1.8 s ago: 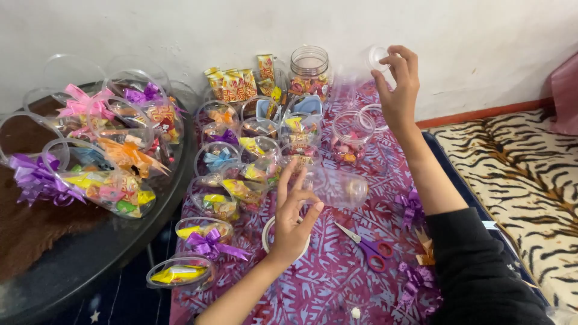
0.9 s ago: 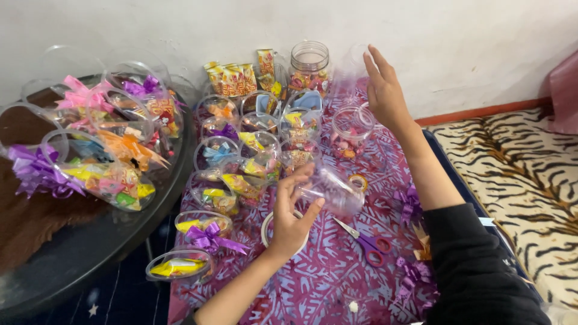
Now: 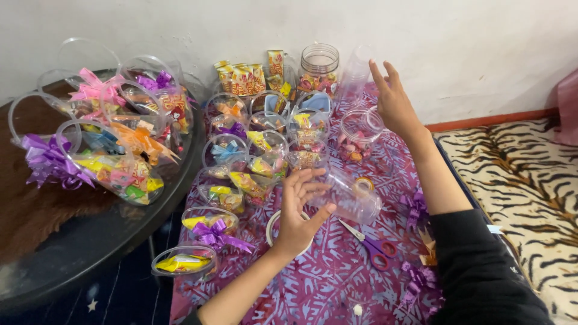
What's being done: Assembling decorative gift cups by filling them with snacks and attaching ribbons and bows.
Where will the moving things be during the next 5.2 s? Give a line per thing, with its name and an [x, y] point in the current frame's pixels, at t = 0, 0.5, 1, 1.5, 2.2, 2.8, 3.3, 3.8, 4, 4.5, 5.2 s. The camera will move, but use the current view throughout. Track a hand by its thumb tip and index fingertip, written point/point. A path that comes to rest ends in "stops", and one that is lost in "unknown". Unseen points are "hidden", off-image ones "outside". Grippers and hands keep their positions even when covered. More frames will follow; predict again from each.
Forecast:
clear plastic cup: [349, 196] [343, 194] [346, 196] [339, 200] [324, 200] [326, 213] [314, 200] [312, 199] [317, 198] [309, 197] [314, 200]
purple-handled scissors: [368, 244] [368, 244] [368, 244] [368, 244] [366, 242] [365, 237] [357, 209] [361, 196] [359, 197] [360, 197] [360, 208]
left hand: [333, 210]/[310, 170] [332, 201]/[299, 160] [335, 206]/[312, 162] [323, 201]/[323, 179] [325, 212]/[297, 166] [331, 230]/[301, 165] [331, 223]/[303, 170] [330, 226]/[307, 165] [320, 228]/[307, 166] [325, 213]/[310, 175] [324, 221]/[315, 175]
right hand: [386, 97]/[371, 63] [378, 103]/[370, 61] [378, 96]/[376, 56] [365, 80]/[353, 63] [378, 260]/[371, 234] [374, 253]/[361, 229] [366, 227]/[350, 198] [365, 214]/[356, 181] [362, 216]/[350, 194] [362, 215]/[353, 182] [366, 227]/[345, 211]

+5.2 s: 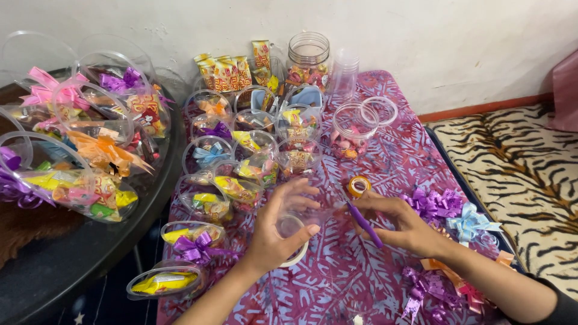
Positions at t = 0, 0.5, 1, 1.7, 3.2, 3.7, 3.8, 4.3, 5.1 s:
clear plastic cup: [305, 208] [305, 208] [306, 207] [305, 207] [306, 214] [308, 217] [308, 217] [308, 217] [312, 224]
left hand: [317, 230]/[305, 180] [318, 230]/[306, 180] [315, 228]/[306, 180] [313, 225]/[306, 183] [318, 236]/[316, 193] [321, 237]/[320, 198] [321, 238]/[319, 198] [319, 235]/[319, 198] [319, 245]/[325, 204]
right hand: [363, 234]/[340, 216] [366, 235]/[341, 214] [367, 235]/[343, 214] [369, 236]/[352, 216] [375, 238]/[353, 217] [373, 237]/[350, 213] [371, 238]/[350, 216] [375, 233]/[356, 213] [376, 241]/[350, 219]

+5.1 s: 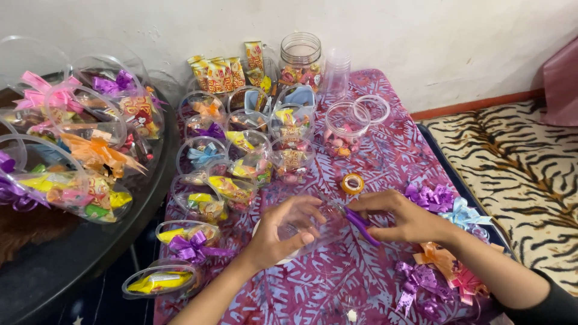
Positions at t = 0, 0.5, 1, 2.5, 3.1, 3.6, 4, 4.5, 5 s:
clear plastic cup: [307, 221] [308, 221] [304, 206] [301, 207] [300, 207] [304, 208] [324, 214] [316, 208] [311, 206]
purple-handled scissors: [353, 218] [353, 217] [361, 195] [355, 198] [352, 198] [341, 251] stops
left hand: [314, 241]/[320, 202] [314, 242]/[321, 204] [298, 217]/[303, 172] [318, 232]/[295, 180] [313, 227]/[297, 177] [307, 219]/[290, 174] [317, 237]/[323, 193] [311, 220]/[298, 177] [322, 224]/[306, 178]
right hand: [371, 237]/[345, 216] [367, 234]/[346, 213] [364, 219]/[348, 200] [358, 217]/[341, 190] [355, 220]/[343, 195] [360, 264]/[341, 243] [341, 234]/[334, 189] [344, 228]/[327, 190] [329, 123]/[320, 125]

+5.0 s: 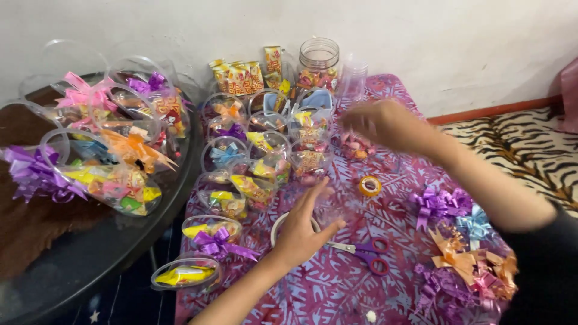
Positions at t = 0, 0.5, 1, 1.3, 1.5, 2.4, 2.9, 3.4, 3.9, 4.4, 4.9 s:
brown wrapped snack bar: hidden hidden hidden hidden hidden [358, 92] [334, 192] [337, 209] stops
left hand: [343, 225]/[327, 179] [343, 223]/[332, 186] [342, 224]/[332, 187] [341, 225]/[331, 188] [341, 225]/[331, 187] [339, 224]/[332, 186] [340, 224]/[327, 186] [339, 221]/[315, 180] [337, 220]/[329, 195] stops
right hand: [352, 126]/[343, 129] [326, 82]/[303, 77] [302, 87]/[297, 87] [309, 90]/[302, 85] [307, 90]/[304, 85] [379, 80]/[378, 71] [343, 187]/[348, 183] [336, 205]/[320, 206] [334, 200]/[332, 194] [349, 126]/[335, 113] [327, 101]/[314, 97]

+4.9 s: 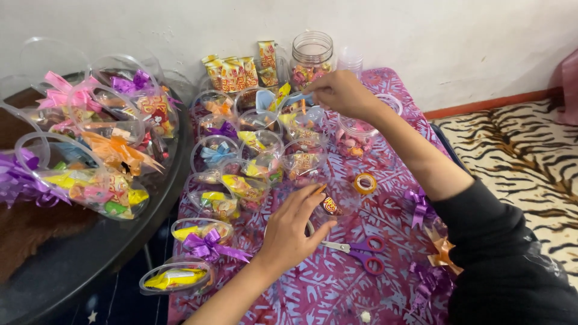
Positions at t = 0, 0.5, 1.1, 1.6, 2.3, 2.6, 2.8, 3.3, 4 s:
left hand: [333, 221]/[323, 194] [334, 221]/[324, 194] [333, 223]/[321, 188] [342, 234]/[326, 199] [340, 228]/[325, 198] stops
right hand: [317, 97]/[304, 93] [318, 114]/[315, 110] [349, 189]/[340, 192] [348, 121]/[347, 125] [353, 149]/[358, 136] [354, 147]/[354, 124] [357, 148]/[357, 132] [361, 149]/[353, 146] [340, 118]/[362, 133]

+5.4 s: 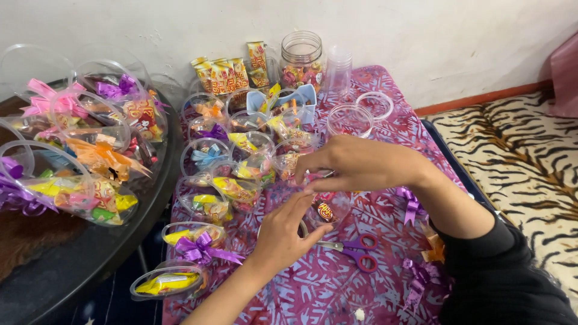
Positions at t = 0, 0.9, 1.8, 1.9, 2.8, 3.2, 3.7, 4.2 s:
pink wrapped candy: [303, 182] [333, 218] stops
small pink wrapped sweet: hidden hidden hidden hidden hidden hidden [322, 83] [288, 174]
right hand: [311, 190]/[302, 183] [330, 155]/[352, 149] [328, 159]/[349, 149] [330, 158]/[349, 147] [310, 105]/[334, 122] [309, 112]/[324, 119] [323, 83]/[336, 98] [287, 163]/[314, 173]

